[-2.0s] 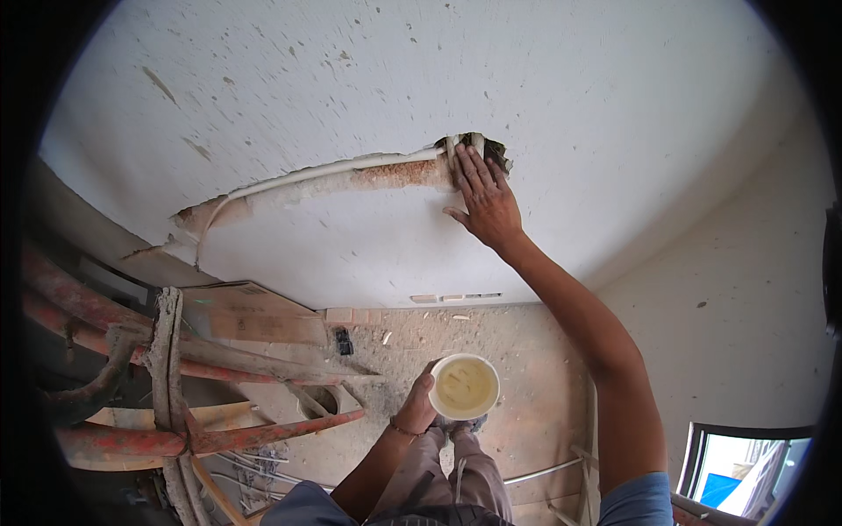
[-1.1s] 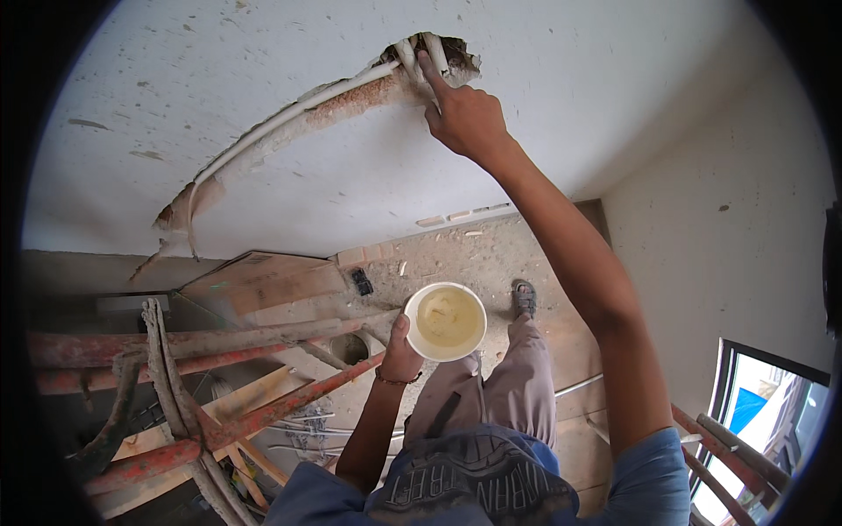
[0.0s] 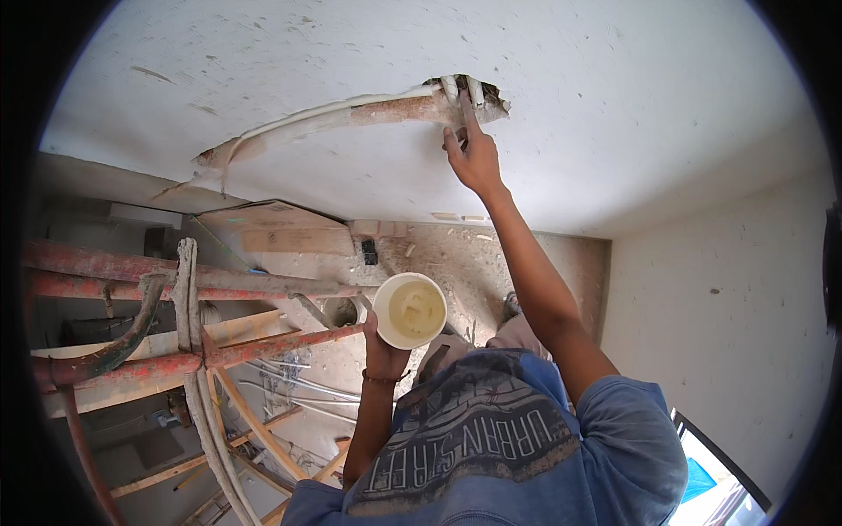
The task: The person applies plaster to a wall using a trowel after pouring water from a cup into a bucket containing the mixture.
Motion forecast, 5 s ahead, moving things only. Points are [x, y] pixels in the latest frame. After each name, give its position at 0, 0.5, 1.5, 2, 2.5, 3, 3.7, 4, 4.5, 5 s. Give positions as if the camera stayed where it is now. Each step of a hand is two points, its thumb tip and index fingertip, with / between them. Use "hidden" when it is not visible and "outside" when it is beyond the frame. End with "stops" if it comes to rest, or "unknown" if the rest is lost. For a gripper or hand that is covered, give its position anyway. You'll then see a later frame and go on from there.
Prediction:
red paper cup: [409, 310] [424, 280] [492, 224] [458, 263] [439, 249] [397, 247] [274, 159] [329, 191] [341, 183] [410, 197]
left hand: [366, 311]/[394, 289] [380, 285]/[406, 264] [433, 268]/[451, 259] [426, 264]/[460, 249] [410, 253]/[439, 233] [383, 278]/[404, 260] [377, 381]/[390, 374] [378, 387]/[386, 382] [429, 394]/[432, 394] [458, 405]/[459, 402]
right hand: [449, 130]/[466, 97] [461, 218]/[453, 202] [476, 257]/[506, 200] [462, 300]/[466, 237] [456, 285]/[461, 204] [396, 278]/[403, 218] [263, 174]/[284, 134] [324, 212]/[339, 170] [329, 192]/[346, 159] [406, 222]/[418, 175]

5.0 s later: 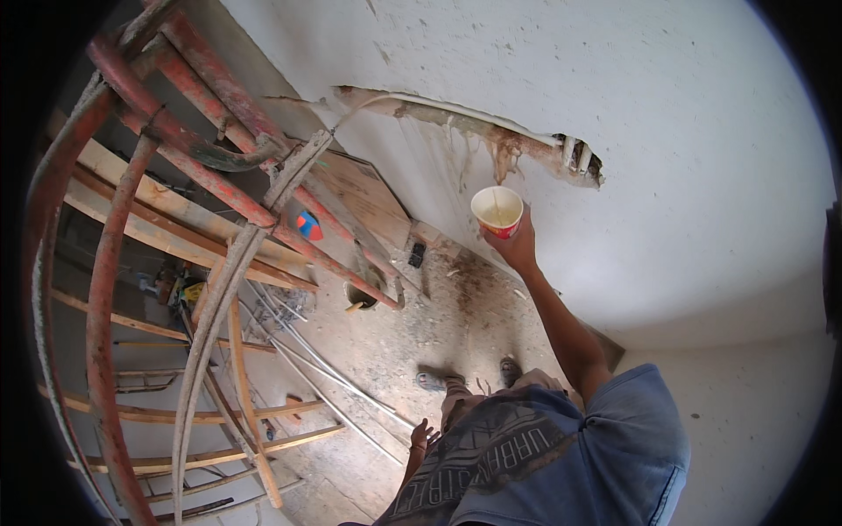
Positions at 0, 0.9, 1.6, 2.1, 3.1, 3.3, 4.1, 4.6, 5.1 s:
red paper cup: [497, 212] [571, 224] [495, 316] [510, 257] [532, 325] [499, 316] [463, 145] [520, 306] [434, 139]
left hand: [425, 419]/[425, 418] [432, 409]/[431, 410] [432, 411]/[430, 412] [433, 412]/[431, 410] [436, 418]/[436, 418] [439, 414]/[434, 414] [439, 435]/[441, 439] [429, 429]/[429, 431] [431, 417]/[430, 418]
right hand: [484, 229]/[511, 199] [556, 240]/[588, 214] [489, 344]/[505, 296] [501, 267]/[513, 235] [521, 344]/[544, 312] [491, 337]/[508, 303] [443, 150]/[476, 138] [510, 322]/[529, 296] [421, 137]/[440, 128]

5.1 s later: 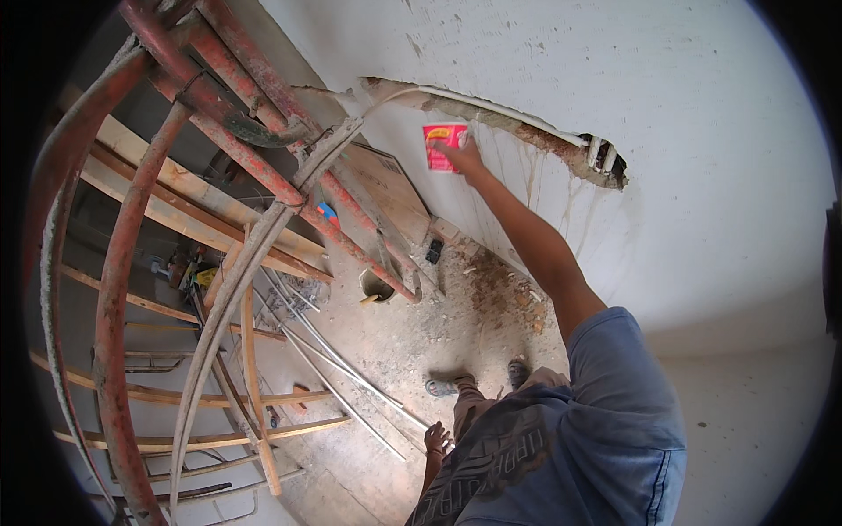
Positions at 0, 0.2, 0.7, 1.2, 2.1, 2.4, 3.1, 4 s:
red paper cup: [446, 146] [461, 154] [475, 291] [553, 278] [430, 385] [411, 402] [367, 382] [405, 287]
left hand: [439, 421]/[437, 421] [446, 446]/[446, 449] [433, 413]/[429, 415] [446, 434]/[442, 434] [417, 397]/[434, 392] [408, 416]/[421, 412] [368, 398]/[372, 399] [351, 326]/[350, 329]
right hand: [433, 143]/[451, 136] [443, 164]/[474, 144] [469, 296]/[473, 281] [544, 279]/[559, 267] [438, 399]/[426, 369] [424, 397]/[427, 383] [374, 374]/[384, 373] [407, 283]/[420, 292]

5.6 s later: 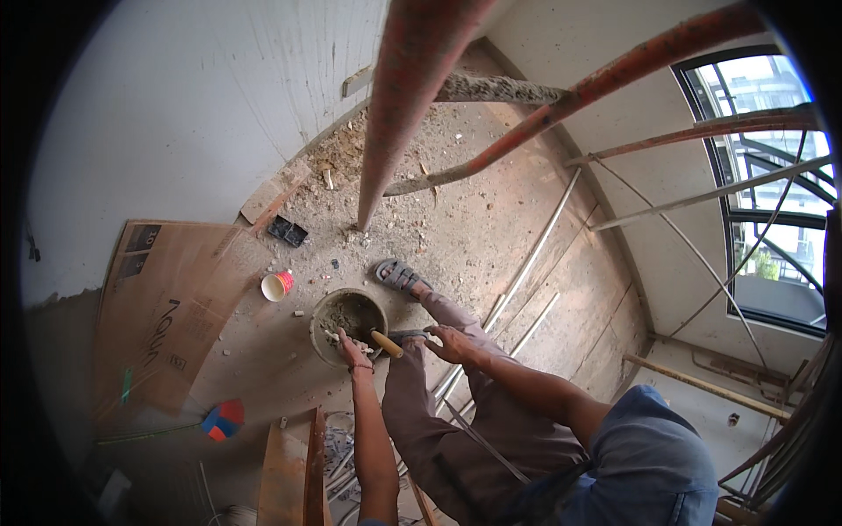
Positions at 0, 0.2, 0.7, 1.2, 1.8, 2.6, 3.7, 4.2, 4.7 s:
mortar bucket: [349, 327] [382, 316] [465, 273] [502, 226] [481, 215] [477, 224] [468, 233] stops
wooden-handled trowel: [379, 339] [379, 339] [379, 339] [492, 262] [474, 232] [477, 227] [475, 253] [479, 234] [465, 224]
left hand: [337, 325]/[347, 335] [368, 318]/[378, 331] [476, 277]/[474, 287] [506, 230]/[508, 235] [478, 217]/[477, 220] [451, 227]/[446, 229] [440, 227]/[436, 238] [433, 231]/[432, 245] [431, 230]/[423, 242]
right hand: [427, 343]/[427, 327] [429, 308]/[439, 294] [486, 284]/[490, 283] [523, 259]/[524, 268] [507, 233]/[505, 225] [497, 235]/[493, 229] [498, 252]/[495, 243] [503, 235]/[499, 230] [492, 231]/[487, 224]

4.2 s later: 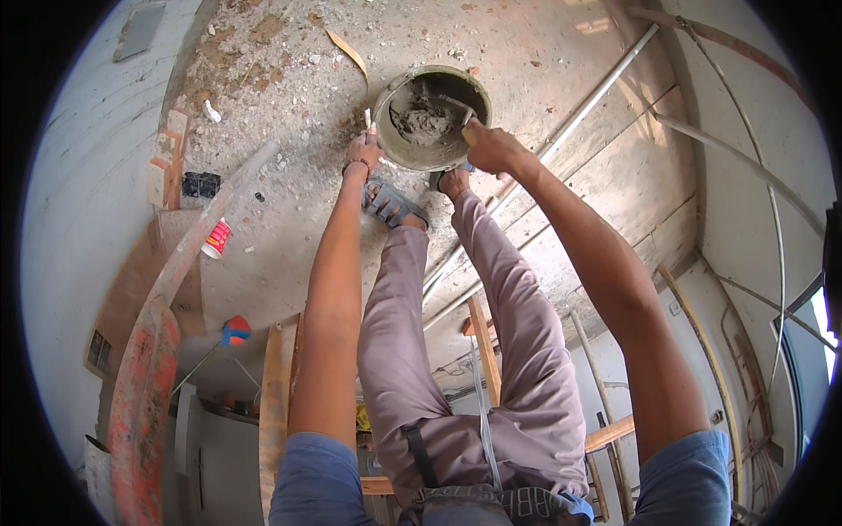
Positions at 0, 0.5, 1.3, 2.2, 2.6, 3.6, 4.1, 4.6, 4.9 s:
mortar bucket: [432, 118] [431, 112] [430, 112] [425, 113] [414, 118] [448, 108] [450, 119] [489, 134] [487, 170]
wooden-handled trowel: [459, 110] [439, 93] [458, 109] [426, 108] [415, 109] [446, 95] [453, 164] [468, 152] [508, 138]
left hand: [370, 126]/[377, 141] [370, 121]/[368, 133] [370, 121]/[363, 128] [371, 122]/[362, 126] [357, 131]/[350, 131] [399, 108]/[382, 101] [418, 122]/[398, 114] [432, 168]/[417, 162] [420, 217]/[406, 200]
right hand: [472, 154]/[475, 131] [450, 143]/[449, 121] [457, 157]/[457, 130] [451, 139]/[451, 142] [438, 127]/[443, 148] [464, 122]/[463, 135] [517, 201]/[520, 185] [527, 217]/[527, 192] [586, 199]/[576, 185]

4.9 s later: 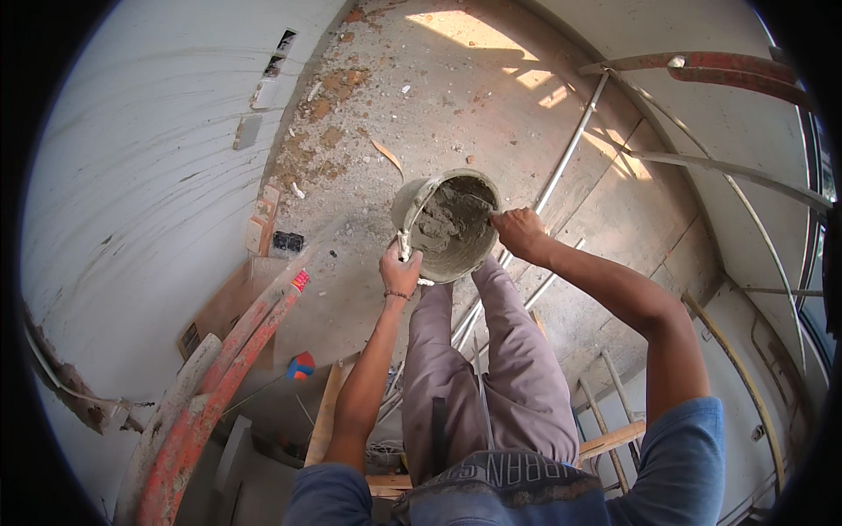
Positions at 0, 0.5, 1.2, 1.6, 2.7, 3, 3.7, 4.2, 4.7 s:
mortar bucket: [447, 225] [427, 235] [443, 242] [432, 248] [367, 166] [330, 143] [295, 137] [355, 145] [382, 108]
wooden-handled trowel: [474, 206] [448, 273] [466, 232] [455, 251] [397, 156] [324, 94] hidden hidden [110, 55]
left hand: [415, 250]/[410, 243] [382, 277]/[376, 280] [406, 268]/[397, 274] [397, 286]/[393, 290] [358, 232]/[355, 236] [330, 223]/[323, 221] [331, 189]/[325, 202] [451, 183]/[441, 197] [482, 149]/[471, 162]
right hand: [506, 230]/[502, 224] [462, 279]/[462, 288] [491, 237]/[495, 250] [511, 260]/[498, 244] [470, 145]/[466, 127] [401, 44]/[394, 28] unknown

